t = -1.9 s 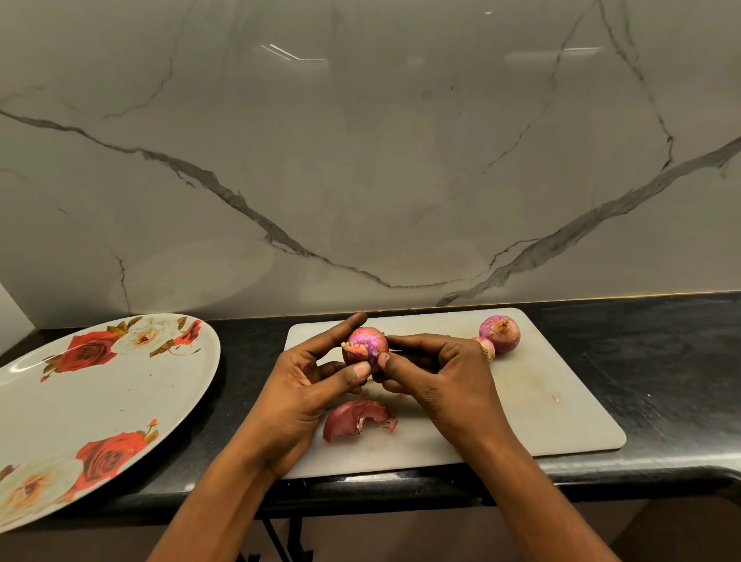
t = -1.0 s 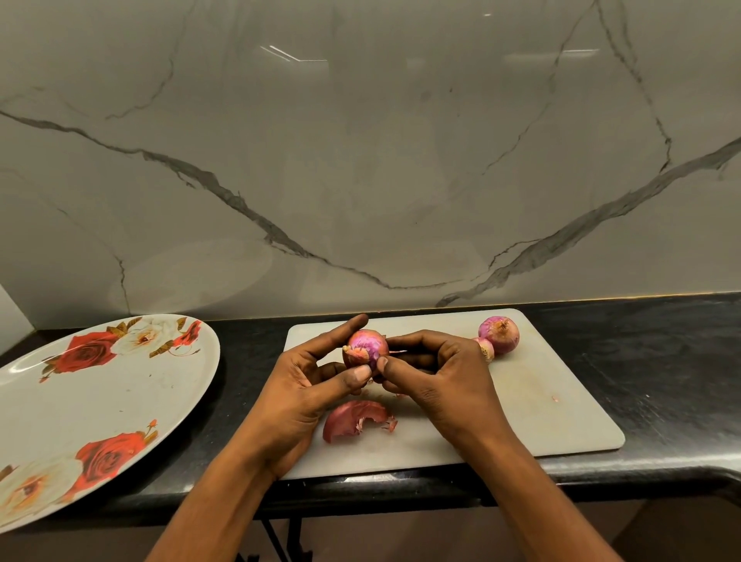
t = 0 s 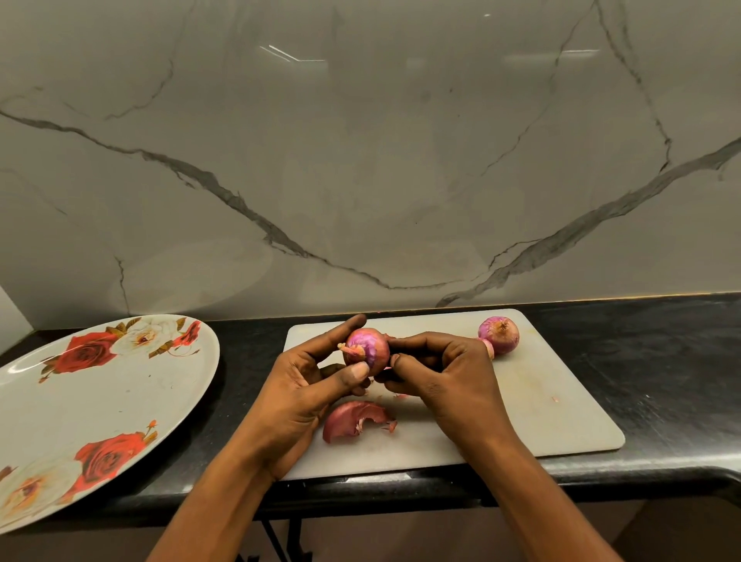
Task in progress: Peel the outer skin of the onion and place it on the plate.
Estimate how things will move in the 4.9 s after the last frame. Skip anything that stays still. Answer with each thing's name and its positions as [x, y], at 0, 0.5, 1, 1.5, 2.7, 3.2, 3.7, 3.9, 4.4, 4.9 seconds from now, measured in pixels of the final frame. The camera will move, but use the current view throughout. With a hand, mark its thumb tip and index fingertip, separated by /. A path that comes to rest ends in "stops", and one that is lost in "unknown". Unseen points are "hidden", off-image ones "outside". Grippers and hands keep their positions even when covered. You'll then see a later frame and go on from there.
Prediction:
left hand: [361, 377]/[364, 321] [362, 373]/[360, 315] [366, 381]/[365, 324] [364, 379]/[364, 323] [359, 368]/[356, 325] [364, 378]/[354, 327] [363, 380]/[357, 328] [365, 379]/[355, 328] stops
right hand: [395, 358]/[387, 340] [396, 349]/[392, 337] [384, 359]/[380, 336] [387, 357]/[381, 337] [392, 355]/[391, 342] [379, 360]/[377, 338] [392, 360]/[382, 340] [389, 354]/[381, 342] [381, 362]/[378, 356] [389, 364]/[384, 362]

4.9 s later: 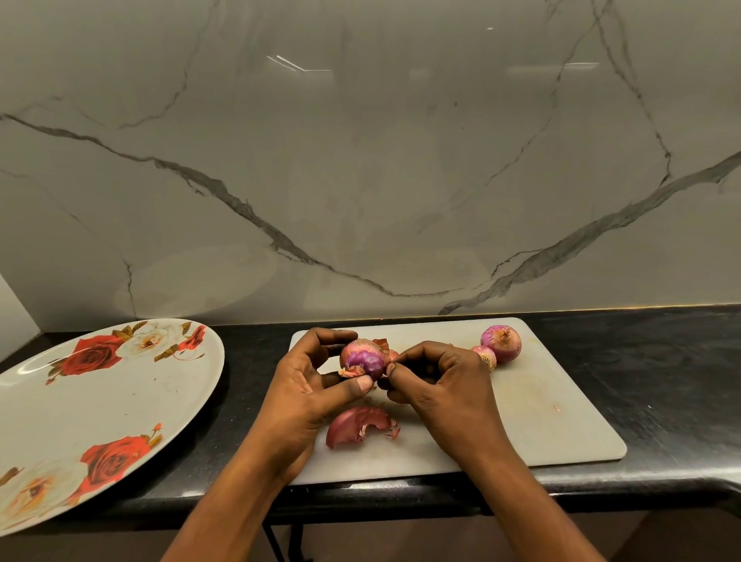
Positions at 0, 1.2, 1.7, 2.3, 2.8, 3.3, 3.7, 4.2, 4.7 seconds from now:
right hand: [392, 371]/[387, 368] [385, 370]/[380, 344] [394, 365]/[387, 339] [387, 366]/[386, 362] [386, 361]/[384, 344] [392, 365]/[386, 345] [390, 358]/[386, 348] [390, 365]/[387, 361] [394, 367]/[392, 356]

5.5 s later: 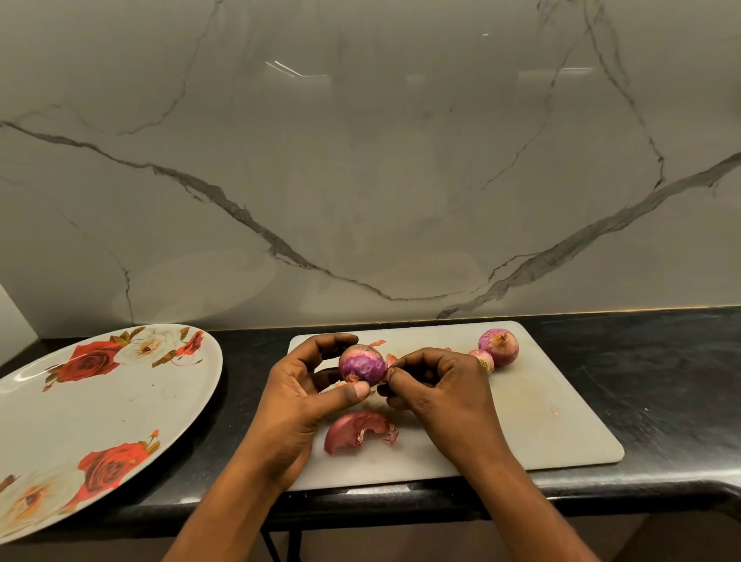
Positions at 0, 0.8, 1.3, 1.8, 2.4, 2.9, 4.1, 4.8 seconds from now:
left hand: [364, 396]/[355, 342] [361, 388]/[356, 338] [361, 396]/[356, 342] [350, 376]/[352, 339] [356, 379]/[356, 344] [357, 374]/[354, 342] [357, 376]/[351, 344] [357, 381]/[352, 346]
right hand: [389, 374]/[385, 370] [381, 369]/[378, 345] [379, 376]/[376, 349] [391, 376]/[380, 351] [381, 380]/[378, 351] [379, 374]/[376, 344] [379, 374]/[379, 352] [397, 366]/[386, 358]

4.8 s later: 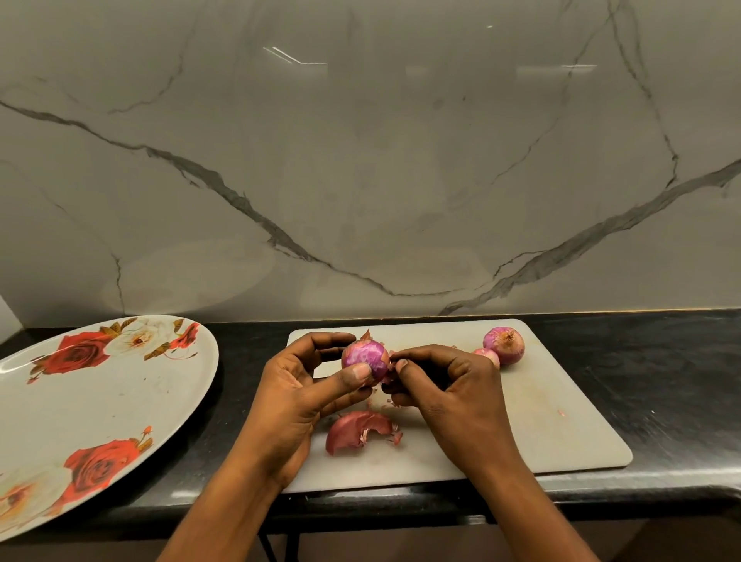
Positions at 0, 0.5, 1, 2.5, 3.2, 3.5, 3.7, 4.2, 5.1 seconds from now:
left hand: [361, 380]/[356, 343] [355, 369]/[357, 334] [361, 380]/[362, 338] [348, 360]/[357, 324] [361, 369]/[363, 341] [356, 366]/[362, 339] [355, 363]/[358, 336] [358, 373]/[363, 341] [360, 377]/[365, 345]
right hand: [402, 364]/[391, 356] [398, 362]/[393, 350] [387, 368]/[385, 346] [397, 371]/[395, 352] [380, 377]/[378, 343] [397, 375]/[386, 343] [387, 366]/[386, 339] stops

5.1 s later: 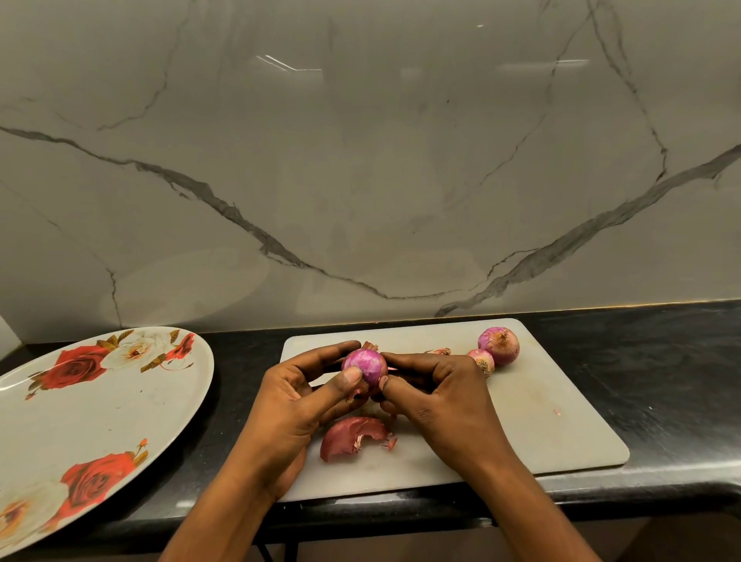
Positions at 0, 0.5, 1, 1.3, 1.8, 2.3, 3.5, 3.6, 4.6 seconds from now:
left hand: [352, 382]/[357, 349] [347, 374]/[347, 340] [352, 382]/[348, 343] [340, 370]/[347, 339] [345, 375]/[352, 343] [343, 372]/[353, 343] [339, 367]/[346, 339] [338, 368]/[347, 339] [341, 372]/[351, 344]
right hand: [380, 376]/[373, 349] [396, 364]/[383, 348] [384, 376]/[377, 373] [391, 372]/[386, 369] [374, 374]/[372, 352] [389, 370]/[378, 357] [382, 372]/[379, 363] [385, 370]/[380, 366] [380, 374]/[375, 367]

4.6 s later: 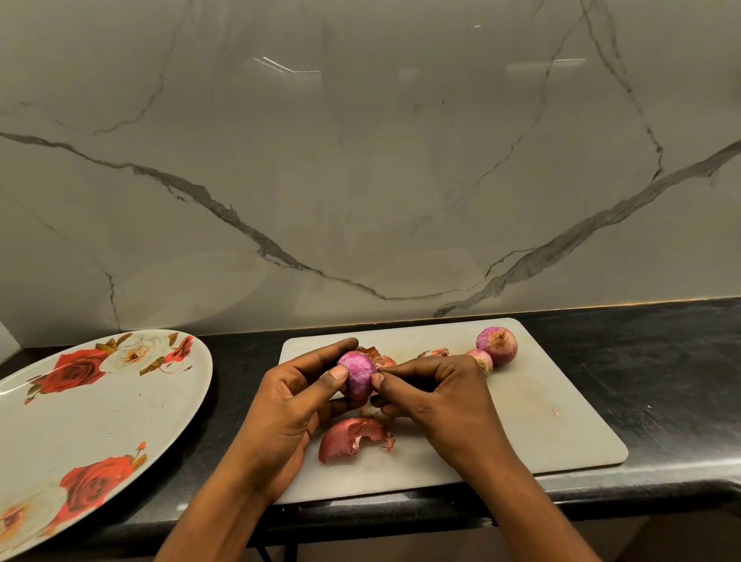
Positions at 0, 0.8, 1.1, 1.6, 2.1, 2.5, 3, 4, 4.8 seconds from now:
small red onion: [357, 373] [354, 370] [351, 368] [352, 373] [342, 364] [350, 366] [356, 376] stops
right hand: [378, 375]/[373, 368] [380, 373]/[374, 367] [388, 371]/[386, 364] [385, 363]/[388, 330] [385, 371]/[379, 362] [373, 371]/[371, 348] [379, 374]/[371, 366] stops

